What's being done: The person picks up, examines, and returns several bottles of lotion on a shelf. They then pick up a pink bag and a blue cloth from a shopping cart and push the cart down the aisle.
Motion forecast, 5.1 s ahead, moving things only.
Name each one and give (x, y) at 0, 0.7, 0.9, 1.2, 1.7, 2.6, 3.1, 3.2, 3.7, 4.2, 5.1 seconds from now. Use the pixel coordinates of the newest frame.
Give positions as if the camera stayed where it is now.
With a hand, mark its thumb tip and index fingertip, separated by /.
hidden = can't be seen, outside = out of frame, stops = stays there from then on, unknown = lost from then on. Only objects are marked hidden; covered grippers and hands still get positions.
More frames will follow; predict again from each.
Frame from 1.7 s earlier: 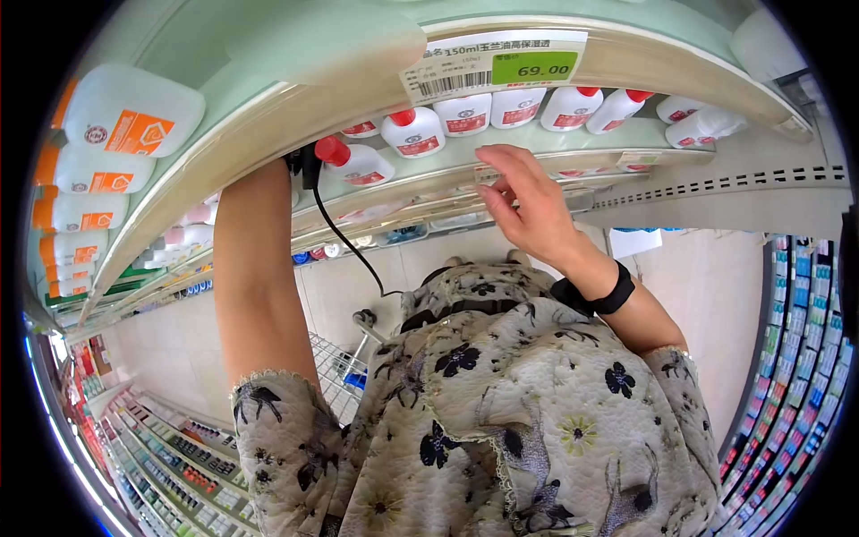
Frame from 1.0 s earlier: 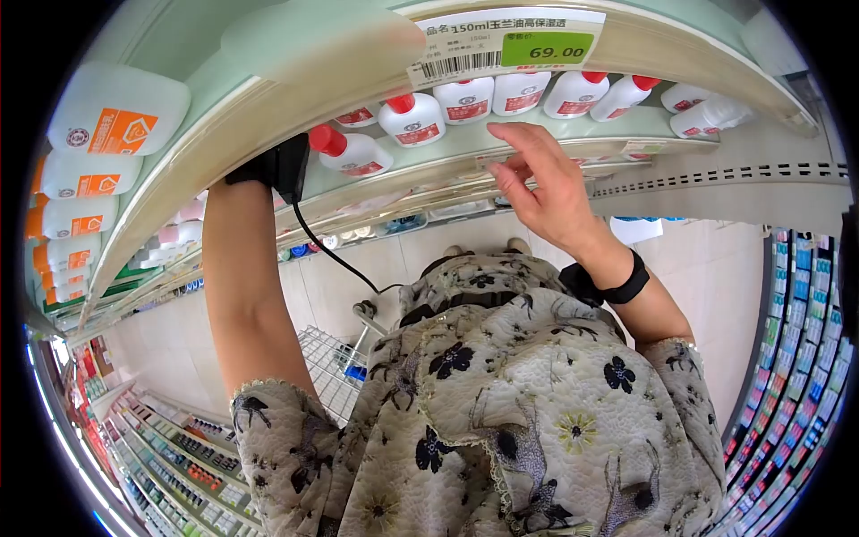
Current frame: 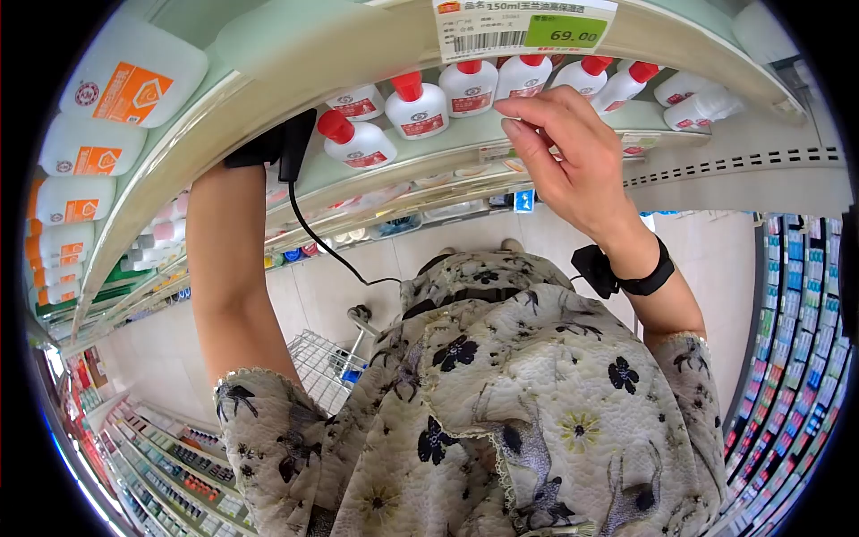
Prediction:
white lotion bottle with red cap: (623, 87) (623, 87) (623, 87) (623, 87) (611, 90) (561, 144) (444, 127) (422, 127) (421, 117) (429, 113) (438, 116)
right hand: (513, 123)/(506, 107) (526, 131)/(521, 117) (531, 139)/(528, 122) (640, 134)/(645, 116) (620, 79)/(627, 62) (565, 142)/(572, 112) (439, 130)/(455, 101) (416, 135)/(435, 100) (415, 114)/(430, 87) (415, 120)/(433, 91) (447, 57)/(448, 34)

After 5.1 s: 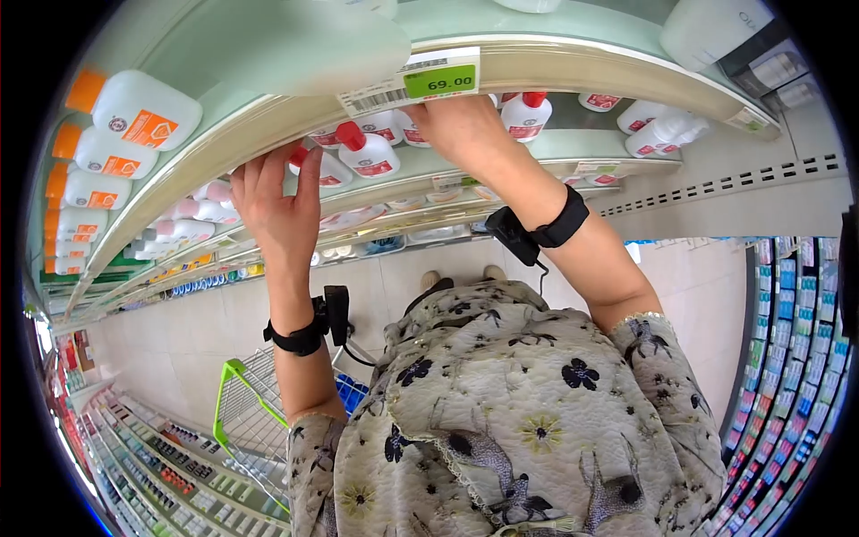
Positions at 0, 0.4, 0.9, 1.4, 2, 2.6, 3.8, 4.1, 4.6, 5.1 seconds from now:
white lotion bottle with red cap: hidden hidden hidden hidden (591, 134) (386, 175) (400, 140) (398, 144) (400, 146) hidden
white lotion bottle with red cap: (526, 115) (526, 115) (526, 115) (526, 115) (526, 115) (526, 115) (494, 112) (493, 112) (459, 138) (458, 131)
left hand: (314, 150)/(299, 133) (309, 181)/(296, 165) (482, 224)/(491, 197) (492, 237)/(501, 212) (522, 182)/(529, 147) (379, 181)/(360, 151) (418, 121)/(374, 113) (412, 124)/(365, 120) (391, 129)/(372, 107) (440, 128)/(414, 98)
right hand: (399, 95)/(404, 74) (572, 78)/(568, 78) (524, 56)/(525, 40) (538, 108)/(544, 92) (598, 159)/(604, 138) (526, 166)/(532, 134) (494, 122)/(492, 86) (495, 124)/(493, 88) (464, 153)/(461, 112) (469, 149)/(469, 113)

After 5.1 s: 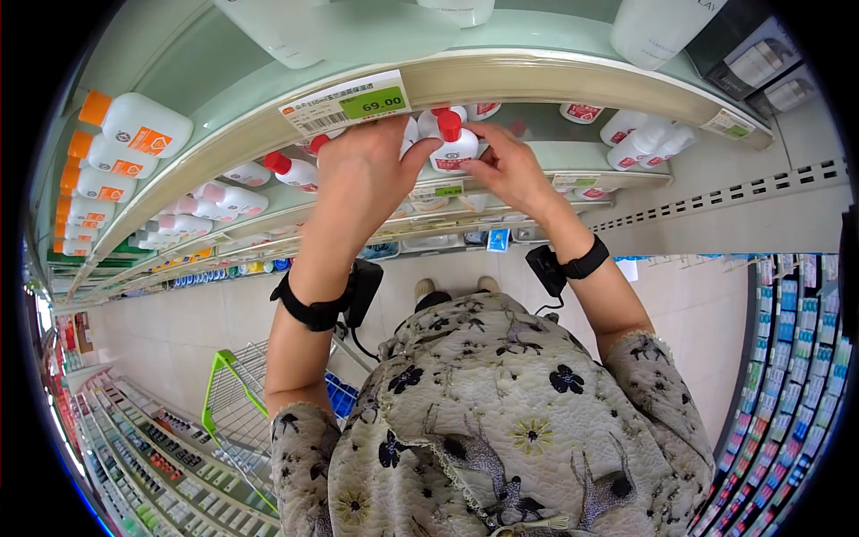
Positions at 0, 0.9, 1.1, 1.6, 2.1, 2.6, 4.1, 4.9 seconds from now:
white lotion bottle with red cap: (454, 144) (456, 143) (457, 143) (397, 141) stops
white lotion bottle with red cap: (581, 111) (581, 111) (581, 111) (575, 110) (526, 123) (501, 134) (413, 131) (413, 131)
left hand: (434, 140)/(411, 111) (451, 133)/(439, 108) (450, 133)/(438, 106) (433, 168)/(416, 128) (413, 201)/(397, 170) (416, 215)/(401, 184) (418, 228)/(409, 196) (443, 270)/(435, 243)
right hand: (465, 161)/(466, 126) (443, 108)/(435, 91) (441, 106)/(435, 88) (592, 72)/(592, 63) (544, 82)/(546, 71) (498, 113)/(507, 104) (545, 88)/(547, 81) (635, 177)/(658, 160)

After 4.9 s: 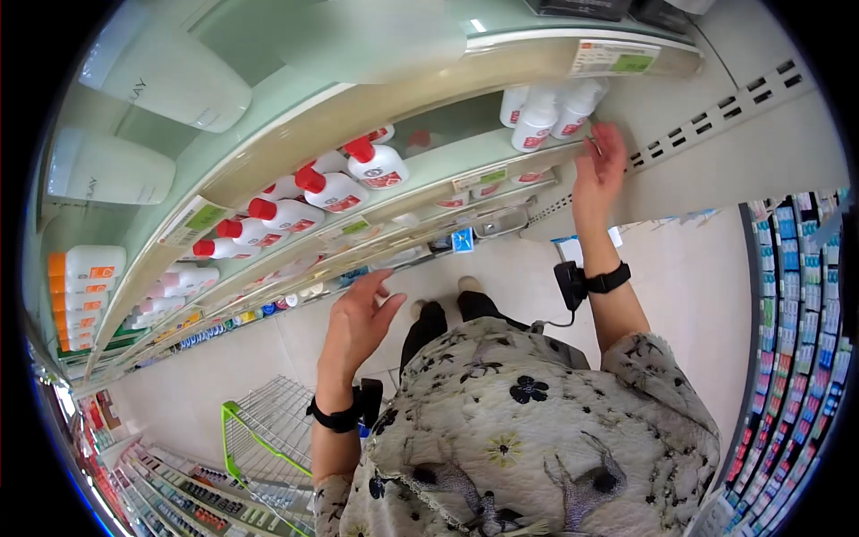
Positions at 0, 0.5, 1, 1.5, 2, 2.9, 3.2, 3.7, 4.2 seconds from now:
pair of white clear-capped pump bottles: (534, 121) (534, 121) (477, 104) (443, 117) (442, 120) (439, 121) (440, 125) (452, 125) (453, 121)
pair of white clear-capped pump bottles: (574, 109) (574, 109) (574, 109) (574, 109) (545, 96) (494, 103) (493, 107) stops
left hand: (400, 297)/(388, 271) (502, 148)/(435, 75) (491, 139)/(454, 80) (468, 152)/(430, 100) (470, 160)/(415, 92) (467, 161)/(415, 92) (459, 158)/(414, 125) (458, 158)/(431, 127) (474, 155)/(417, 85)
right hand: (583, 150)/(604, 126) (536, 121)/(558, 79) (543, 154)/(570, 118) (468, 165)/(468, 117) (521, 104)/(556, 67) (467, 122)/(495, 78) (482, 136)/(511, 96) (490, 139)/(509, 96) (485, 140)/(488, 68)

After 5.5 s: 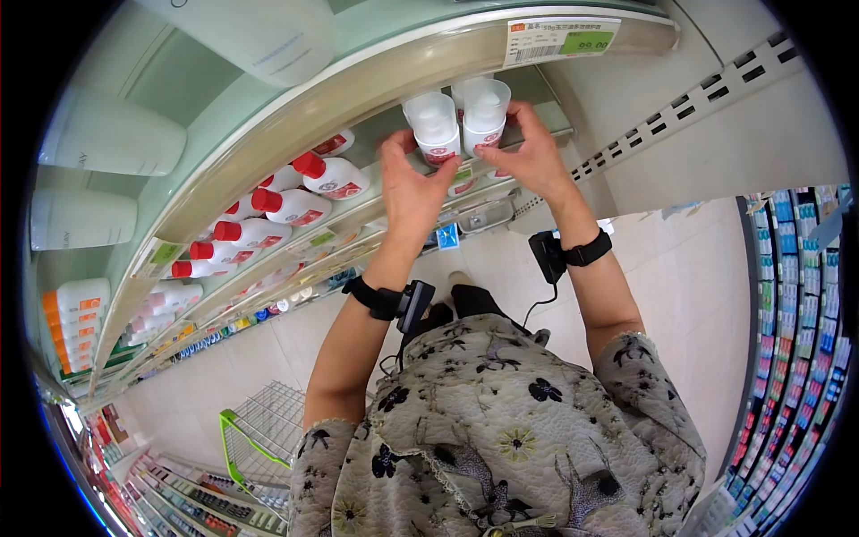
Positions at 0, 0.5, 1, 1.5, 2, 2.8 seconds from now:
left hand: (458, 160)/(410, 130) (426, 159)/(394, 131) (409, 132)/(410, 106) (409, 136)/(402, 108) (408, 132)/(401, 100) (447, 164)/(409, 131)
right hand: (480, 147)/(497, 102) (507, 110)/(495, 71) (494, 106)/(476, 78) (485, 109)/(469, 76) (487, 108)/(462, 75) (477, 149)/(488, 110)

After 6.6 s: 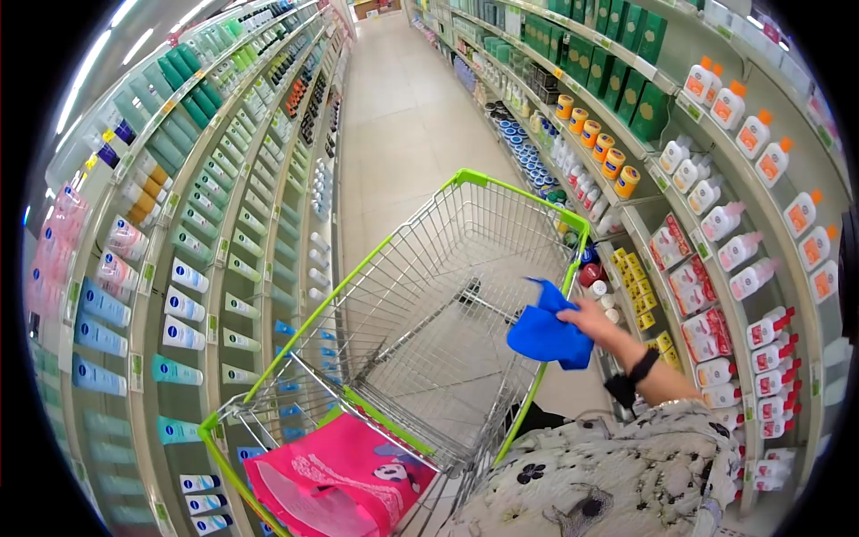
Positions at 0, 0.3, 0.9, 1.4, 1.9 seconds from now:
shopping cart with green trim: hidden (431, 331) (461, 175) (432, 149) (393, 150)
blue cloth: hidden (537, 341) (470, 235) (421, 255) (421, 220)

